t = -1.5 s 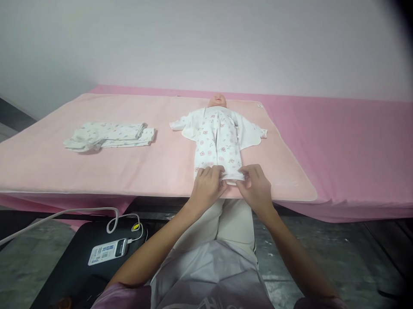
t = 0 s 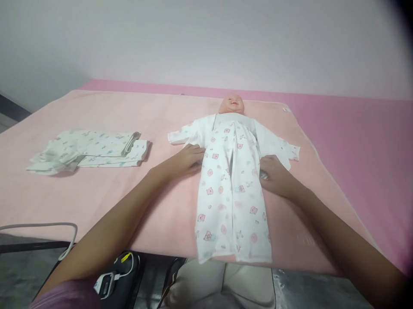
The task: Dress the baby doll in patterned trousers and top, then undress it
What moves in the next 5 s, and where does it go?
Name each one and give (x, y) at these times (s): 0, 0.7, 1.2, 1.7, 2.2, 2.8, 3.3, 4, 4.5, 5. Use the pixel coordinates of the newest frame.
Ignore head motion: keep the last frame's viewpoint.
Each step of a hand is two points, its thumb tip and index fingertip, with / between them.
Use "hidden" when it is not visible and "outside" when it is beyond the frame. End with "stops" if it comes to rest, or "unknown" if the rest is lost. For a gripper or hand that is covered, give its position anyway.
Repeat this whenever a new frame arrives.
white top with pink pattern: (232, 123) (233, 122) (232, 124) (233, 141) (233, 144) (232, 142) (234, 141) (234, 146) stops
left hand: (202, 165)/(203, 169) (192, 149)/(187, 146) (184, 140)/(176, 140) (215, 159)/(216, 144) (205, 134)/(203, 138) (232, 104)/(226, 111) (223, 157)/(220, 155) (208, 167)/(202, 170) (218, 139)/(215, 139) (230, 142)/(226, 142)
right hand: (259, 176)/(266, 180) (275, 156)/(279, 157) (275, 164)/(283, 167) (247, 168)/(243, 159) (258, 132)/(261, 141) (237, 108)/(242, 115) (240, 165)/(243, 163) (254, 177)/(265, 182) (248, 144)/(259, 153) (236, 135)/(246, 144)

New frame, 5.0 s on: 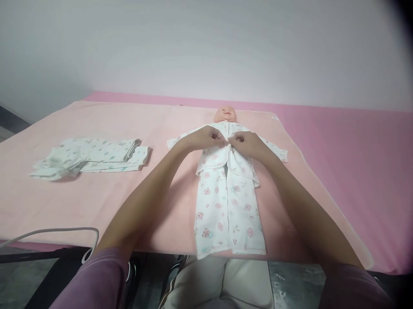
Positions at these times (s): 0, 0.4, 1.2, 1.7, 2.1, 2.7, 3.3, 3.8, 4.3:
left hand: (225, 146)/(221, 146) (224, 145)/(222, 147) (226, 145)/(223, 146) (226, 145)/(224, 145) (229, 145)/(221, 147) (227, 144)/(225, 144) (226, 133)/(224, 131) (228, 134)/(224, 134) (227, 134)/(220, 135)
right hand: (230, 140)/(239, 147) (229, 143)/(237, 149) (229, 147)/(232, 144) (227, 145)/(232, 142) (229, 145)/(230, 146) (228, 141)/(233, 146) (232, 130)/(232, 129) (232, 131)/(234, 128) (228, 130)/(233, 125)

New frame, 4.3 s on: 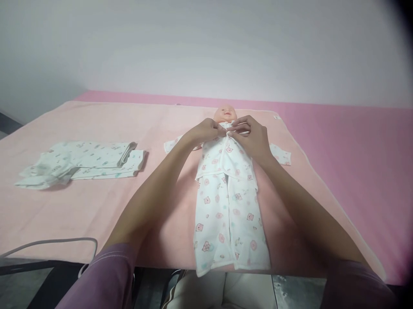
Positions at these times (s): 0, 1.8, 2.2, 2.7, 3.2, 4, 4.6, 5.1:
right hand: (228, 133)/(234, 127) (230, 131)/(235, 135) (235, 125)/(235, 123) (228, 121)/(232, 122) (224, 125)/(231, 121) (229, 124)/(232, 119) (248, 125)/(252, 123) (286, 144)/(286, 147)

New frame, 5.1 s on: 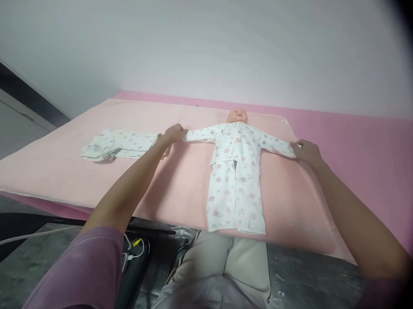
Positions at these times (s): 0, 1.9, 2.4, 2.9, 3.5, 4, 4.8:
black smartphone: hidden (149, 274) (207, 250) (213, 251) (217, 247) (219, 241) (221, 241)
left hand: (190, 131)/(184, 134) (162, 288)/(144, 284) unknown
right hand: (290, 144)/(290, 147) (219, 266)/(214, 265) (203, 278)/(209, 228) (208, 290)/(213, 226) (212, 269)/(219, 224) (218, 261)/(224, 220) (219, 263)/(225, 219)

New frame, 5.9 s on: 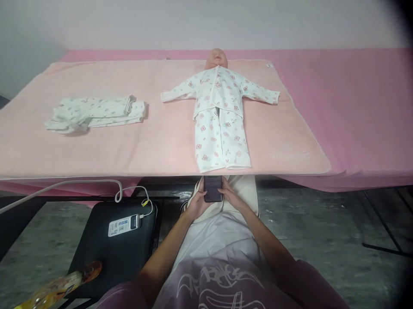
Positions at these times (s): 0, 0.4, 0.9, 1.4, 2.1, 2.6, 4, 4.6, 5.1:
right hand: (218, 189)/(214, 173) (217, 189)/(215, 173) (216, 189)/(215, 172) (215, 190)/(215, 172) (216, 190)/(216, 172) (215, 196)/(214, 172) (217, 198)/(214, 172) stops

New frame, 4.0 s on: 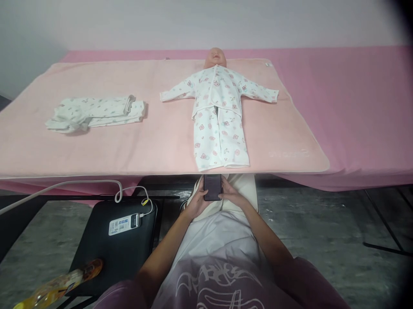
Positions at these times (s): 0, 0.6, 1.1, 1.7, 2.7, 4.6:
left hand: (209, 190)/(206, 173) (210, 191)/(206, 174) (211, 192)/(205, 174) (216, 199)/(208, 174) (214, 199)/(205, 174) unknown
right hand: (217, 196)/(214, 171) (217, 197)/(214, 171) (217, 197)/(213, 171) (219, 194)/(213, 172) (216, 192)/(213, 173) (228, 194)/(222, 195)

